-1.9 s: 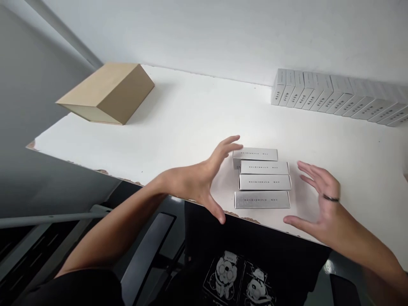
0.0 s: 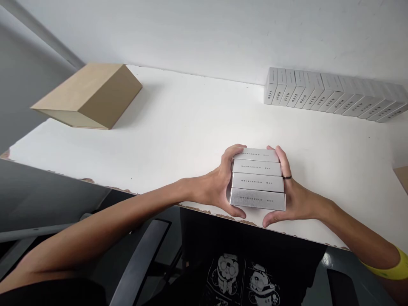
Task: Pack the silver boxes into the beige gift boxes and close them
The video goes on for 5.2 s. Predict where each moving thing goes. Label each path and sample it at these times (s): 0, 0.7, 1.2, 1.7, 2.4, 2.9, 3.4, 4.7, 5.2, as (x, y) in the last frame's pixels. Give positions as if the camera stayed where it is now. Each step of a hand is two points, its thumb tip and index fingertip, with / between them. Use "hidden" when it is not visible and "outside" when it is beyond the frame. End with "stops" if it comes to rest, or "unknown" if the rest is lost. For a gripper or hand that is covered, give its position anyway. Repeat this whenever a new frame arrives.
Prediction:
silver box: (257, 155) (258, 155) (169, 115) (130, 114) (134, 117) (135, 122) (101, 116) (150, 86) (152, 87)
silver box: (257, 167) (258, 167) (176, 131) (146, 133) (150, 135) (150, 140) (145, 132) (160, 101) (158, 102)
stack of silver boxes: (258, 190) (259, 187) (185, 154) (157, 150) (157, 151) (157, 151) (157, 151) (168, 112) (167, 116)
left hand: (240, 221)/(249, 148) (246, 210)/(251, 157) (183, 169)/(156, 135) (169, 164)/(139, 130) (164, 150)/(125, 121) (161, 154)/(122, 124) (127, 138)/(95, 132) (176, 126)/(138, 87) (161, 109)/(138, 92)
right hand: (261, 227)/(280, 145) (256, 214)/(284, 144) (272, 207)/(291, 157) (297, 211)/(324, 175) (291, 237)/(298, 206) (294, 235)/(304, 204) (295, 233)/(311, 206) (296, 232)/(313, 204) (297, 233)/(314, 205)

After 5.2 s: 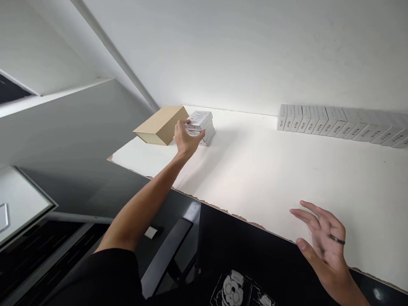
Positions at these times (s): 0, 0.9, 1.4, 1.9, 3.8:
left hand: (202, 133)/(190, 122) (201, 132)/(186, 124) (208, 132)/(189, 117) (287, 136)/(278, 117) unknown
right hand: (301, 237)/(315, 211) (300, 238)/(311, 213) (300, 238)/(311, 213) (296, 237)/(304, 210) (298, 244)/(309, 213)

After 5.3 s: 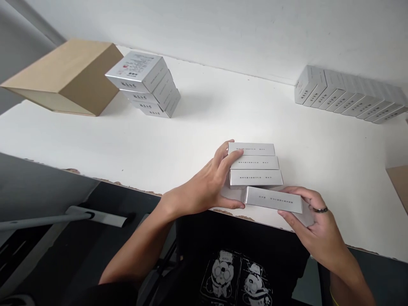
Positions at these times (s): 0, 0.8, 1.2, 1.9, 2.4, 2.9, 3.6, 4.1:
left hand: (241, 208)/(246, 150) (243, 195)/(227, 143) (248, 225)/(232, 143) (244, 219)/(253, 148) (245, 208)/(256, 155) (243, 214)/(252, 159) stops
right hand: (282, 208)/(285, 192) (289, 207)/(296, 177) (284, 204)/(280, 187) (259, 215)/(268, 145) (258, 206)/(269, 151) (262, 220)/(275, 152) (283, 245)/(286, 205) (293, 251)/(298, 215)

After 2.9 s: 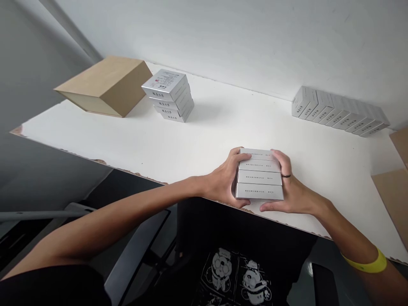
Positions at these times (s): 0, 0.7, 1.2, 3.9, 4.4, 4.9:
stack of silver boxes: (259, 174) (258, 175) (260, 176) (213, 96) stops
right hand: (260, 211)/(272, 153) (277, 230)/(280, 194) (284, 228)/(289, 203) unknown

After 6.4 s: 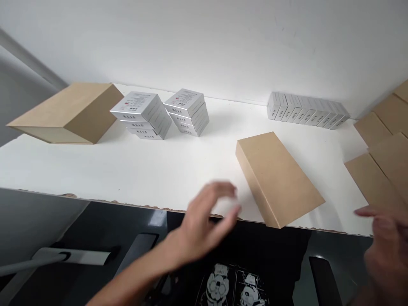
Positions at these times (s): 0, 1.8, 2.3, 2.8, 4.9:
silver box: (135, 105) (135, 105) (135, 105) (135, 105) (241, 134)
left hand: (239, 208)/(241, 201) (206, 215)/(196, 212) (206, 215)/(205, 218) (204, 206)/(201, 223) (289, 166)/(280, 143)

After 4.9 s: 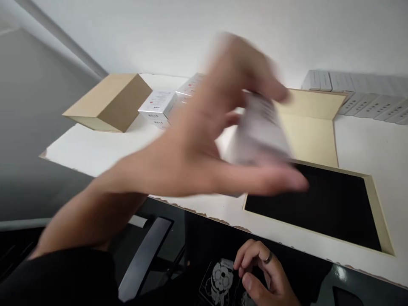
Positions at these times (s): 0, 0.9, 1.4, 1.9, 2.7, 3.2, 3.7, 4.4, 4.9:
silver box: (260, 132) (268, 194) (268, 194) (268, 194) hidden hidden hidden hidden hidden
silver box: (158, 104) (158, 104) (159, 94) (121, 76) (273, 191) (284, 211) (266, 171) (272, 206) (271, 198)
right hand: (242, 278)/(240, 275) (254, 272)/(248, 274) (239, 279)/(236, 273) unknown

